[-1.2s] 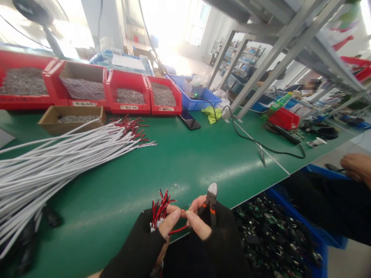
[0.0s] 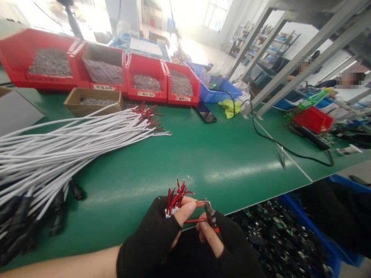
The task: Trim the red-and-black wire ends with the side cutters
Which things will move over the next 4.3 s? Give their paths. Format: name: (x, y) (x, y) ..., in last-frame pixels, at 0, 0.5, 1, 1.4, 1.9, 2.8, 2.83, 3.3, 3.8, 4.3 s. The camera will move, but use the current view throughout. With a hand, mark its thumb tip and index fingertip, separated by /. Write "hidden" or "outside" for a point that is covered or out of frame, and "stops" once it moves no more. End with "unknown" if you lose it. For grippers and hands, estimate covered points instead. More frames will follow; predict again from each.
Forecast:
left hand: (196, 203)/(197, 211) (197, 203)/(198, 213) (196, 202)/(196, 215) (198, 202)/(194, 216) (198, 203)/(197, 215) (197, 205)/(197, 218) stops
right hand: (199, 221)/(198, 231) (199, 218)/(194, 234) (200, 217)/(198, 239) (201, 210)/(202, 237) (205, 218)/(205, 232) (207, 223)/(208, 236) (207, 222)/(208, 236) (206, 220)/(210, 238) (205, 220)/(209, 239) (203, 218)/(204, 235)

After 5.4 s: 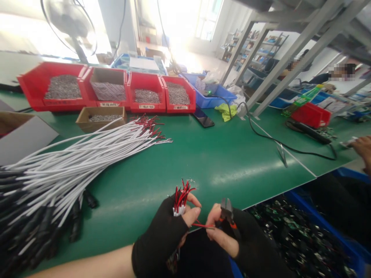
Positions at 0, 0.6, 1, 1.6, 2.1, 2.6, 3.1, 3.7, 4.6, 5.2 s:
orange-and-black side cutters: (227, 214) (205, 195) (211, 193) (220, 190) (229, 199) (219, 217) stops
bunch of white cables with red-and-black wire ends: (181, 200) (188, 204) (188, 205) (184, 204) (182, 207) (181, 205) (181, 204) (181, 203) (178, 202) (181, 202)
left hand: (200, 207)/(194, 207) (204, 212)/(207, 210) (208, 215)/(206, 210) (203, 202)/(208, 207) (203, 204)/(206, 211) (205, 209)/(206, 219) (205, 208)/(206, 216) (205, 207)/(207, 216) (200, 205)/(201, 214) (206, 207)/(211, 220)
right hand: (209, 226)/(209, 225) (194, 205)/(193, 207) (196, 204)/(193, 205) (203, 200)/(202, 202) (217, 206)/(215, 219) (212, 223)/(216, 245) (211, 223)/(216, 245) (211, 223)/(217, 246) (209, 220)/(212, 242) (210, 222)/(214, 244)

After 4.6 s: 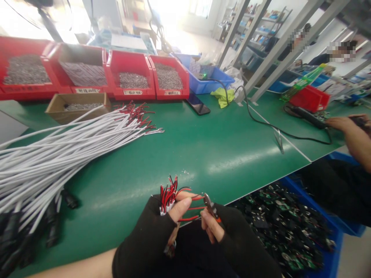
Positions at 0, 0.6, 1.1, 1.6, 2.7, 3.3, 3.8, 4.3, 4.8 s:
orange-and-black side cutters: (210, 207) (211, 208) (211, 208) (210, 207) (213, 201) (214, 188) (215, 193) (225, 190) (230, 192)
bunch of white cables with red-and-black wire ends: (168, 198) (170, 199) (170, 198) (170, 198) (165, 193) (177, 200) (182, 206) (177, 206) (172, 204)
left hand: (192, 200)/(194, 208) (198, 203)/(203, 216) (198, 202)/(204, 212) (197, 202)/(204, 213) (196, 194)/(186, 203) (200, 212)/(202, 200) (206, 215)/(205, 195) (199, 206)/(200, 221) (196, 205)/(200, 217)
right hand: (202, 213)/(206, 234) (203, 215)/(208, 235) (203, 215)/(208, 238) (203, 211)/(210, 237) (196, 217)/(193, 213) (190, 199)/(189, 196) (195, 202)/(192, 201) (202, 201)/(203, 205) (212, 196)/(207, 207)

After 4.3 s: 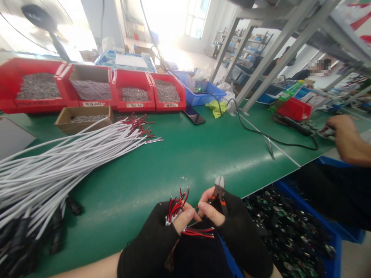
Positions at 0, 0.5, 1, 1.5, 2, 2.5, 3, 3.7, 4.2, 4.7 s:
orange-and-black side cutters: (220, 192) (225, 194) (208, 207) (209, 207) (209, 207) (208, 207) (208, 206) (215, 209) stops
bunch of white cables with red-and-black wire ends: (177, 208) (173, 207) (171, 203) stops
left hand: (197, 207)/(198, 223) (195, 206)/(198, 218) (194, 202)/(201, 211) (193, 202)/(201, 209) (193, 202)/(201, 210) (192, 203)/(201, 215) (192, 203)/(200, 207) (192, 203)/(199, 217) (192, 202)/(195, 221) (192, 204)/(195, 222)
right hand: (200, 203)/(201, 208) (208, 198)/(204, 209) (198, 209)/(189, 215) (195, 212)/(199, 231) (195, 213)/(199, 231) (199, 211)/(199, 233) (204, 212)/(197, 225) (206, 213)/(209, 237) (206, 213)/(208, 231) (206, 211)/(205, 225)

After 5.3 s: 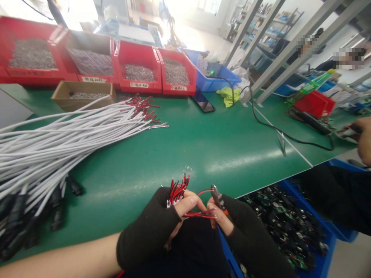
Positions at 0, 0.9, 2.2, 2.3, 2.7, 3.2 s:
orange-and-black side cutters: (218, 199) (220, 200) (224, 207) (224, 207) (229, 209) (221, 206)
right hand: (212, 204)/(212, 222) (212, 205)/(214, 225) (212, 206)/(215, 224) (211, 206)/(215, 224) (215, 213)/(212, 233) (211, 209)/(208, 233)

